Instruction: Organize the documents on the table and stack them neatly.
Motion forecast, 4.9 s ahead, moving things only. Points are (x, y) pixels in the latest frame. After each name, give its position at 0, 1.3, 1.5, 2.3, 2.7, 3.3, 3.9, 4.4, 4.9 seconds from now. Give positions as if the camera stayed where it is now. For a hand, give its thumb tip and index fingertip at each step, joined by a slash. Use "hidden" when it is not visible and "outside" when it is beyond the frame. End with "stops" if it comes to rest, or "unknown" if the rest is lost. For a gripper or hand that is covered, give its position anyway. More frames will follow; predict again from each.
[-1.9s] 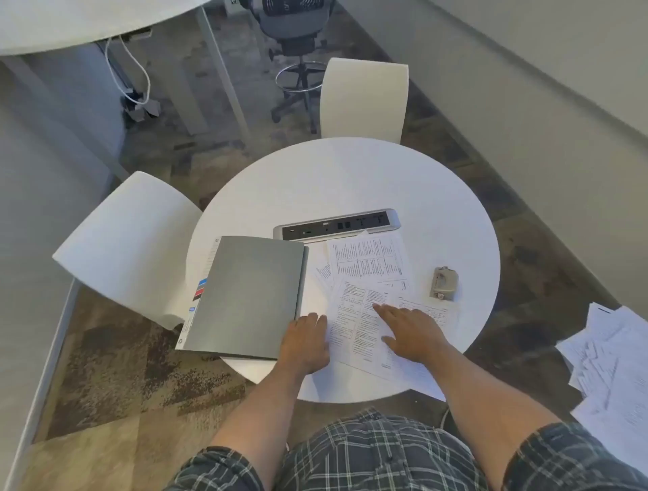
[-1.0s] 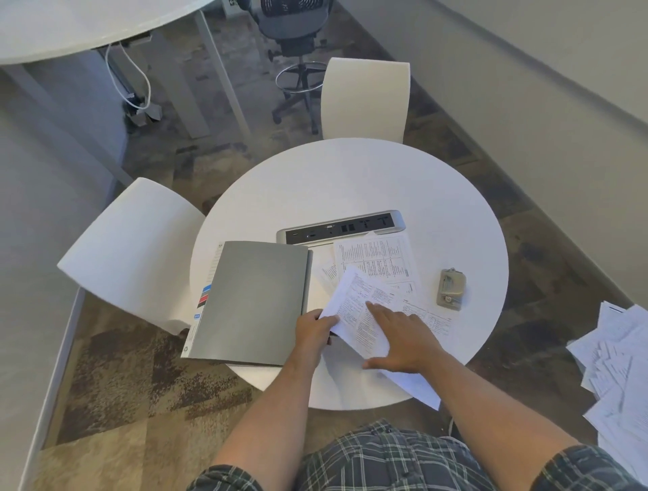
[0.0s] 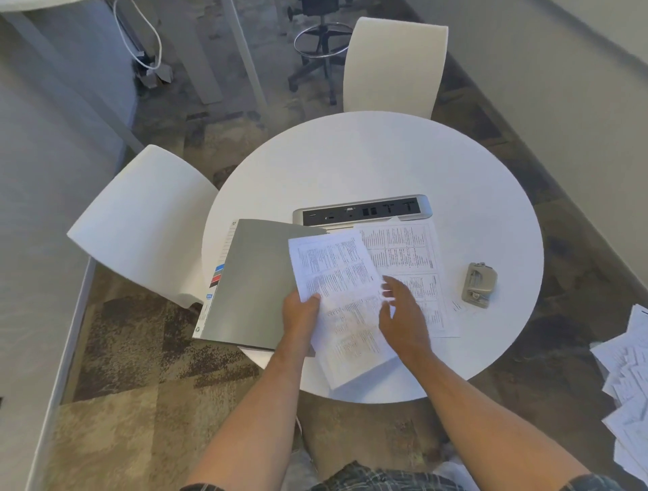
printed paper sheet: (342, 304) (289, 286) (289, 294) (294, 312) (305, 314) (326, 347) (332, 361) (325, 366) (320, 375)
printed paper sheet: (407, 271) (407, 271) (392, 279) (402, 288) (406, 287) (300, 287) (308, 295) (306, 296) (307, 301)
printed paper with dark pictures: (347, 264) (347, 264) (347, 264) (347, 264) (347, 264) (347, 264) (347, 264) (347, 264) (402, 280)
left hand: (317, 297)/(322, 286) (261, 286)/(257, 280) (261, 287)/(262, 277) (264, 302)/(269, 298) (276, 299)/(279, 295) (290, 275)/(297, 284) (291, 285)/(291, 277) (283, 290)/(282, 282) (283, 298)/(287, 290)
right hand: (385, 304)/(384, 278) (369, 340)/(383, 323) (364, 334)/(378, 312) (384, 321)/(370, 307) (399, 316)/(384, 297) (328, 323)/(300, 294) (328, 322)/(319, 289) (394, 352)/(395, 292) (391, 347)/(390, 292)

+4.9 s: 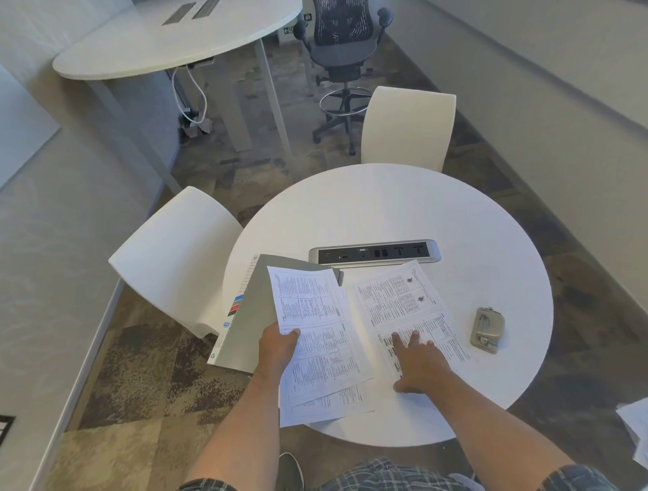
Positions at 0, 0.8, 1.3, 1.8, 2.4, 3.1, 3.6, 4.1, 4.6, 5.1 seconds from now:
printed paper sheet: (326, 409) (330, 413) (349, 406) hidden hidden hidden hidden hidden hidden hidden
printed paper sheet: (317, 329) (322, 333) (326, 340) hidden hidden hidden hidden hidden hidden hidden
printed paper with dark pictures: (410, 320) (410, 319) (349, 306) (341, 327) (368, 304) (387, 298) (389, 325) (388, 320) (389, 348) (401, 350)
left hand: (295, 330)/(299, 322) (302, 333)/(304, 326) (310, 335)/(316, 317) (326, 323)/(330, 314) (343, 319)/(347, 306) (368, 314)/(362, 296) (370, 315)/(364, 308) (364, 318)/(359, 309) (348, 351)/(353, 343) (385, 336)/(393, 332)
right hand: (398, 387)/(398, 331) (410, 380)/(399, 331) (364, 343)/(353, 317) (326, 380)/(318, 346) (400, 300)/(405, 286) (411, 317)/(415, 296) (411, 316)/(413, 308) (410, 321)/(408, 312) (426, 352)/(426, 344) (383, 321)/(386, 319)

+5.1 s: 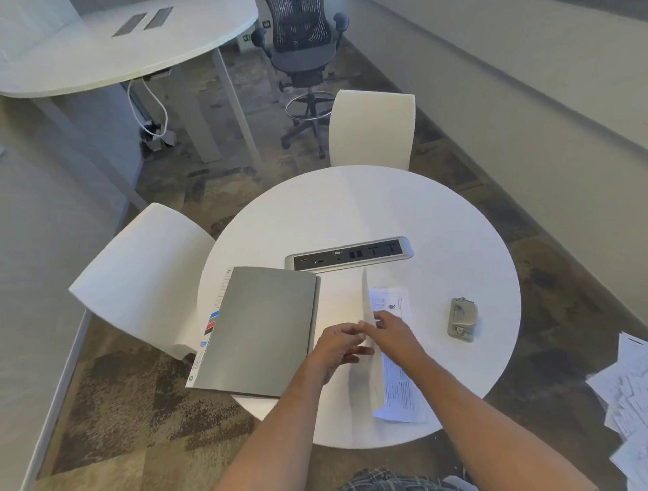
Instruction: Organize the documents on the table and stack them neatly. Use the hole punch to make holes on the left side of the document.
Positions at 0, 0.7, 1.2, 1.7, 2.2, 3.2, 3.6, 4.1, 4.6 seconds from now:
printed paper with dark pictures: (383, 349) (376, 342) (370, 347) (370, 349) (372, 340) (375, 347) stops
grey metal hole punch: (463, 319) (463, 319) (461, 313) (453, 316) (429, 327) (418, 333) stops
left hand: (364, 338)/(372, 333) (338, 344)/(337, 343) (336, 350)/(335, 349) (331, 354)/(333, 353) (330, 351)/(331, 349) (335, 352)/(338, 352) (333, 352)/(336, 351) (334, 353)/(331, 352) (333, 354)/(329, 352)
right hand: (361, 323)/(365, 320) (413, 326)/(409, 319) (467, 318)/(472, 318) (466, 320)/(462, 324) (438, 330)/(438, 339) (427, 338)/(432, 352) (422, 337)/(437, 352) (418, 336)/(440, 349) (420, 337)/(437, 329)

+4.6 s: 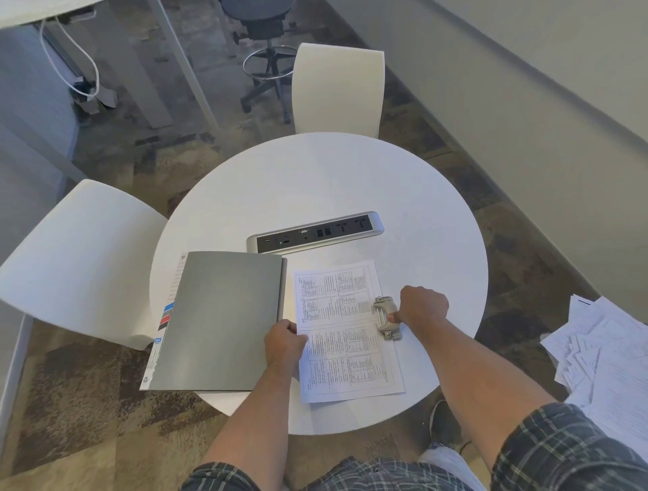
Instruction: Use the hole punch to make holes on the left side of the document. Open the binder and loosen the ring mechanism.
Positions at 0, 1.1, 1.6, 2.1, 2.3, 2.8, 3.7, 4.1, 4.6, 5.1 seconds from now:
printed paper with dark pictures: (344, 328) (344, 328) (345, 328) (344, 327) (343, 328) (345, 331) (381, 312) (413, 309) (416, 320) (414, 319)
grey metal hole punch: (386, 318) (386, 316) (386, 315) (387, 316) (399, 315) (434, 298) (438, 302) hidden hidden hidden
left hand: (302, 340)/(298, 339) (302, 339)/(296, 340) (303, 339)/(296, 338) (302, 339)/(297, 338) (302, 339)/(297, 338) (301, 341)/(297, 339) (351, 319)/(354, 315) (298, 347)/(283, 336) (290, 359)/(251, 333) (271, 361)/(267, 324)
right hand: (390, 318)/(408, 309) (393, 319)/(413, 309) (391, 318)/(417, 315) (393, 314)/(399, 326) (410, 309)/(414, 322) (447, 297)/(452, 304) (388, 301)/(383, 292) (444, 295)/(438, 289) (452, 319)/(470, 306) (424, 318)/(430, 299)

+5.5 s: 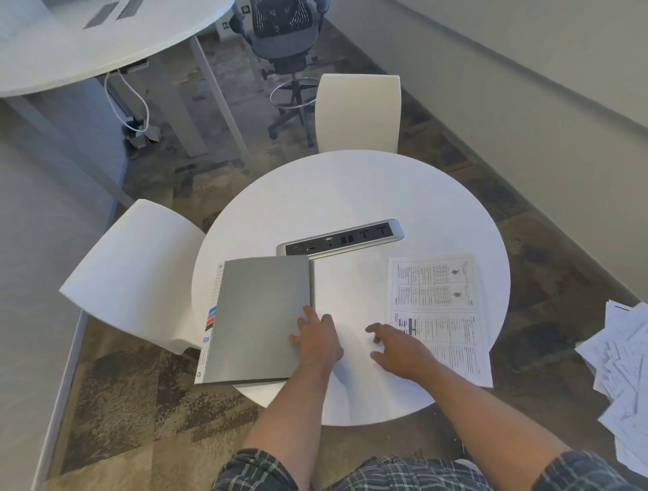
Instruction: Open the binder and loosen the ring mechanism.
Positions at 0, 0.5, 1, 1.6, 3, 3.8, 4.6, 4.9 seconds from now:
grey ring binder: (258, 318) (261, 319) (259, 318) (269, 321) (315, 303) (294, 321) stops
left hand: (325, 342)/(322, 319) (310, 350)/(289, 324) (261, 327)/(208, 327) (266, 343)/(212, 338) (306, 363)/(278, 331) (234, 361)/(244, 373) (247, 358)/(241, 344) (275, 360)/(246, 340)
right hand: (373, 353)/(369, 328) (331, 359)/(327, 336) (312, 364)/(315, 362) (309, 359)/(320, 350) (352, 275)/(327, 294) (351, 374)/(333, 330) (353, 371)/(332, 329) (336, 359)/(333, 331)

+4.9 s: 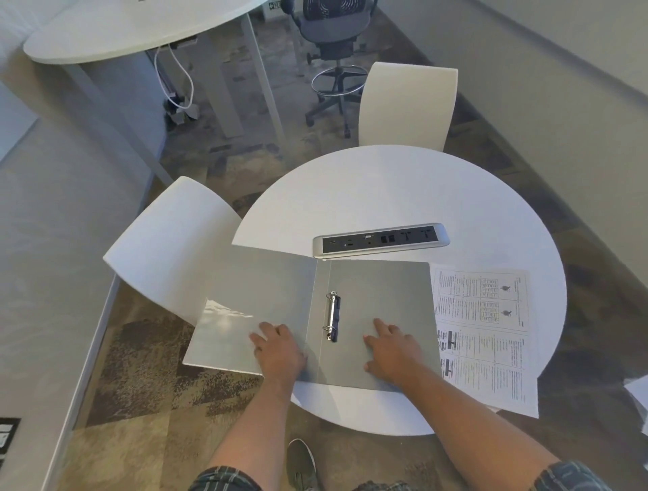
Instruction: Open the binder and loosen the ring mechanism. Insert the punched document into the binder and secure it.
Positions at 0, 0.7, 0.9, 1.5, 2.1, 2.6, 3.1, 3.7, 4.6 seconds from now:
printed paper with dark pictures: (484, 332) (484, 332) (484, 332) (484, 332) (484, 332) (481, 329) (478, 326) (525, 298) (377, 319)
grey ring binder: (328, 318) (327, 314) (327, 313) (326, 314) (325, 315) (326, 318) (326, 315) (326, 316) (304, 314)
left hand: (305, 355)/(277, 330) (311, 356)/(330, 329) (320, 359)/(337, 330) (328, 350)/(328, 332) (352, 357)/(321, 318) (394, 382)/(386, 334) (394, 376)/(390, 338) (397, 369)/(387, 340) (333, 302)/(333, 306)
right hand: (369, 363)/(367, 334) (349, 363)/(333, 322) (351, 349)/(332, 322) (344, 333)/(337, 324) (371, 343)/(350, 317) (496, 338)/(534, 337) (515, 326)/(514, 329) (580, 324)/(574, 327) (409, 327)/(415, 316)

